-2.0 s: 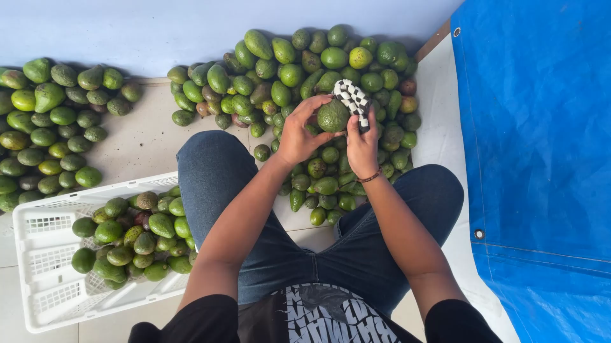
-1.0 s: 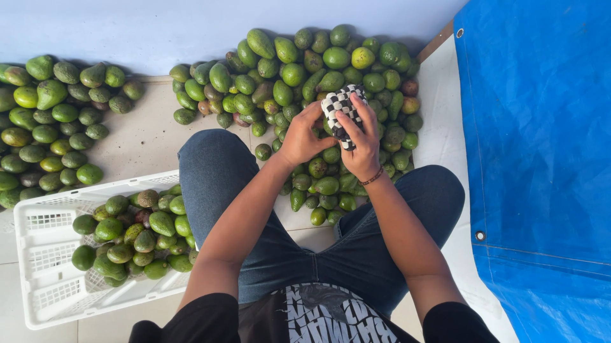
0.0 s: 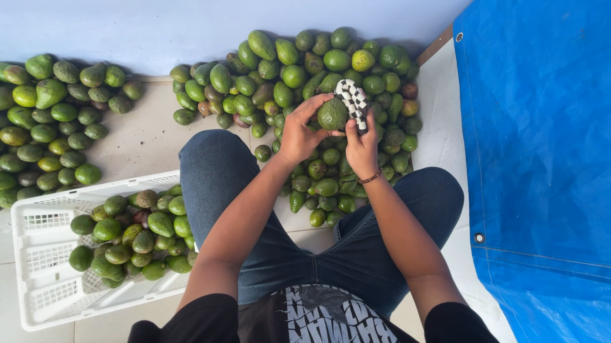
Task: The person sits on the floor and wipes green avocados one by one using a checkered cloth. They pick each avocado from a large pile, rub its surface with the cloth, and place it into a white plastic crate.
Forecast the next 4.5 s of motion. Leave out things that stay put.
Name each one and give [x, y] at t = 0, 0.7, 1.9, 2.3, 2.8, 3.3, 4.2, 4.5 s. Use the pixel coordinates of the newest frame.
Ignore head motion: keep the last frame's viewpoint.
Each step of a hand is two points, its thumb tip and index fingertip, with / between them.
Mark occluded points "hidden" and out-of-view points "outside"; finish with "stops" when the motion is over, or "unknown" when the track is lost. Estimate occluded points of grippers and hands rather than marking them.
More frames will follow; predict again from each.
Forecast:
black and white checkered cloth: [352, 100] [355, 98] [357, 98] [345, 104] [341, 109] [351, 100] [342, 109] [353, 103]
right hand: [353, 119]/[362, 97] [357, 112]/[368, 93] [360, 115]/[370, 99] [343, 124]/[351, 99] [332, 130]/[339, 107] [352, 112]/[361, 99] [334, 129]/[342, 107] [353, 118]/[361, 92]

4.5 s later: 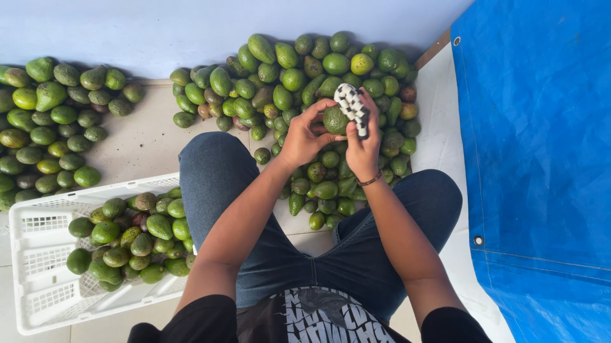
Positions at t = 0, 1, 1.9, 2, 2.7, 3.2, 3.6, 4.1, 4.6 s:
black and white checkered cloth: [352, 106] [340, 111] [356, 105] [352, 106] [341, 112] [356, 103] [350, 109] [335, 112] [339, 111]
round dark green avocado: [335, 120] hidden [333, 118] [333, 118] [325, 118] [336, 117] [332, 118] [325, 113] [319, 108]
left hand: [344, 135]/[335, 99] [337, 130]/[328, 99] [342, 134]/[332, 100] [342, 133]/[332, 100] [336, 133]/[324, 100] [346, 137]/[338, 97] [342, 139]/[331, 100] [336, 132]/[324, 98] [335, 127]/[316, 96]
right hand: [353, 121]/[360, 95] [331, 134]/[336, 114] [350, 123]/[360, 100] [351, 124]/[360, 100] [340, 131]/[348, 105] [353, 118]/[363, 98] [349, 127]/[357, 101] [328, 137]/[331, 115] [333, 131]/[341, 107]

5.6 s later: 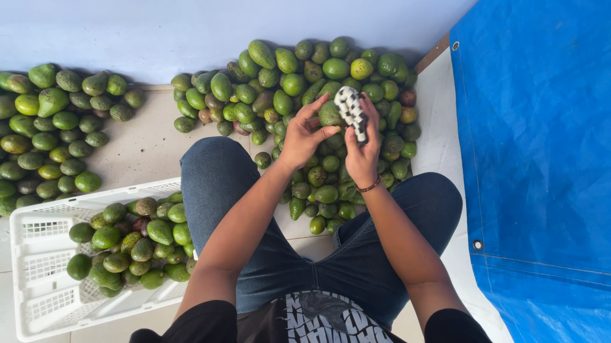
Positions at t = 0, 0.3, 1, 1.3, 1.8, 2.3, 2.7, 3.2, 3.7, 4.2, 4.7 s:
black and white checkered cloth: [352, 110] [352, 109] [348, 112] [356, 107] [353, 109] [336, 116] [359, 103] [349, 109] [351, 111] [359, 103] [341, 113]
left hand: [337, 129]/[324, 93] [332, 126]/[319, 95] [334, 121]/[319, 95] [333, 124]/[318, 94] [340, 129]/[327, 94] [337, 126]/[323, 96] [339, 132]/[324, 97] [343, 135]/[329, 100] [341, 133]/[321, 93] [329, 116]/[331, 95] [322, 115]/[319, 106]
right hand: [352, 125]/[360, 101] [349, 124]/[360, 101] [346, 128]/[356, 104] [358, 129]/[365, 115] [351, 126]/[362, 102] [328, 139]/[326, 120] [358, 119]/[367, 103] [346, 126]/[354, 103] [349, 126]/[359, 102] [358, 117]/[368, 98] [335, 133]/[339, 115]

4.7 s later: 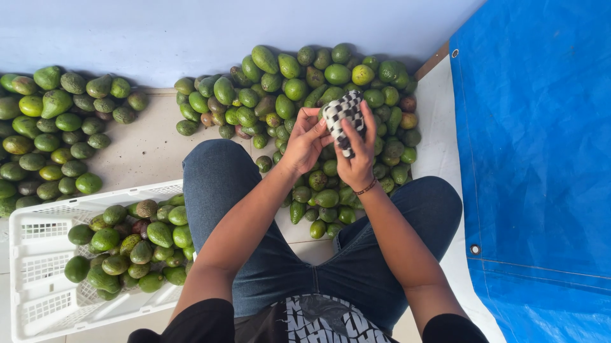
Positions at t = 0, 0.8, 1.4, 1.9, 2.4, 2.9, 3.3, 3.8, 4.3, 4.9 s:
black and white checkered cloth: [344, 117] [360, 111] [362, 107] [363, 107] [362, 108] [361, 109] [354, 112] [361, 110] [354, 113] [348, 115]
round dark green avocado: [339, 120] [337, 121] [343, 121] [343, 123] [344, 129] [342, 127] [328, 113] [339, 118] [329, 120] [327, 125]
left hand: [324, 119]/[322, 111] [332, 123]/[332, 105] [333, 122]/[337, 105] [338, 129]/[335, 106] [349, 149]/[350, 114] [348, 144]/[337, 114] [329, 122]/[320, 98] [341, 129]/[327, 94] [342, 141]/[316, 92] [338, 141]/[325, 107]
right hand: [337, 137]/[341, 118] [357, 123]/[366, 104] [364, 125]/[370, 108] [365, 124]/[374, 108] [364, 122]/[373, 103] [363, 124]/[373, 104] [355, 126]/[367, 106] [362, 127]/[374, 108] [356, 130]/[367, 110] [350, 128]/[355, 107]

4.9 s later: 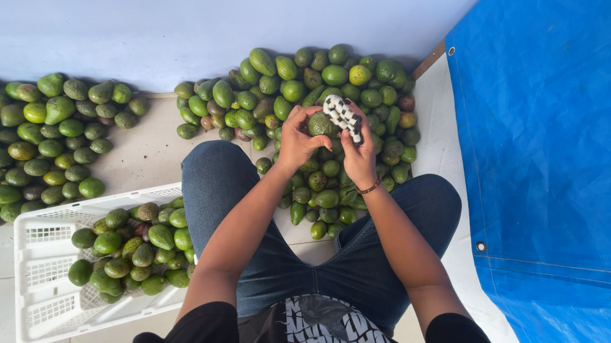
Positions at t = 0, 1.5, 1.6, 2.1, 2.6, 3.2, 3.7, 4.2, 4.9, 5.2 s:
black and white checkered cloth: [343, 115] [353, 109] [350, 112] [337, 120] [376, 116] [362, 120] [351, 123] [345, 128] [338, 130] [333, 126]
round dark green avocado: [323, 126] [331, 114] [326, 111] [286, 106] [163, 147] [147, 248] [148, 248] [161, 270] stops
left hand: [334, 141]/[320, 108] [335, 127]/[324, 99] [332, 125]/[318, 97] [299, 112]/[272, 88] [141, 165]/[150, 145] [129, 247]/[138, 260] [127, 245]/[136, 260] [163, 219]/[146, 229] [228, 176]/[225, 176] [255, 170]/[245, 167]
right hand: [345, 128]/[350, 107] [352, 124]/[364, 103] [349, 125]/[361, 103] [346, 130]/[348, 109] [388, 117]/[388, 113] [373, 119]/[373, 116] [362, 121]/[361, 119] [354, 125]/[355, 123] [345, 127]/[345, 129] [335, 123]/[341, 128]

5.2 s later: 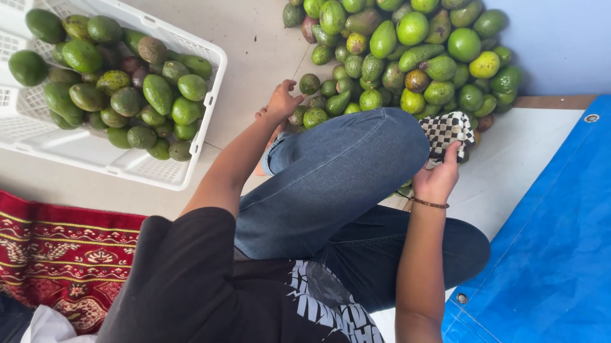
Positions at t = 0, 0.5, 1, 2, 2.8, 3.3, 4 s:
black and white checkered cloth: [446, 136] [445, 133] [460, 143] [585, 242] [536, 225] [552, 220] [551, 214]
oval green avocado: [309, 84] [306, 83] [295, 66] [508, 120] [474, 156] [462, 150] [465, 162]
left hand: [304, 96]/[294, 84] [312, 90]/[303, 72] [297, 61]/[291, 53] [492, 145]/[508, 126] [477, 195]/[499, 146] [469, 179]/[476, 141] [477, 182]/[487, 144]
right hand: [458, 140]/[448, 141] [456, 136]/[453, 139] [477, 154]/[468, 138] [553, 260]/outside [495, 245]/[544, 233] [525, 242]/[581, 217] [525, 238]/[572, 209]

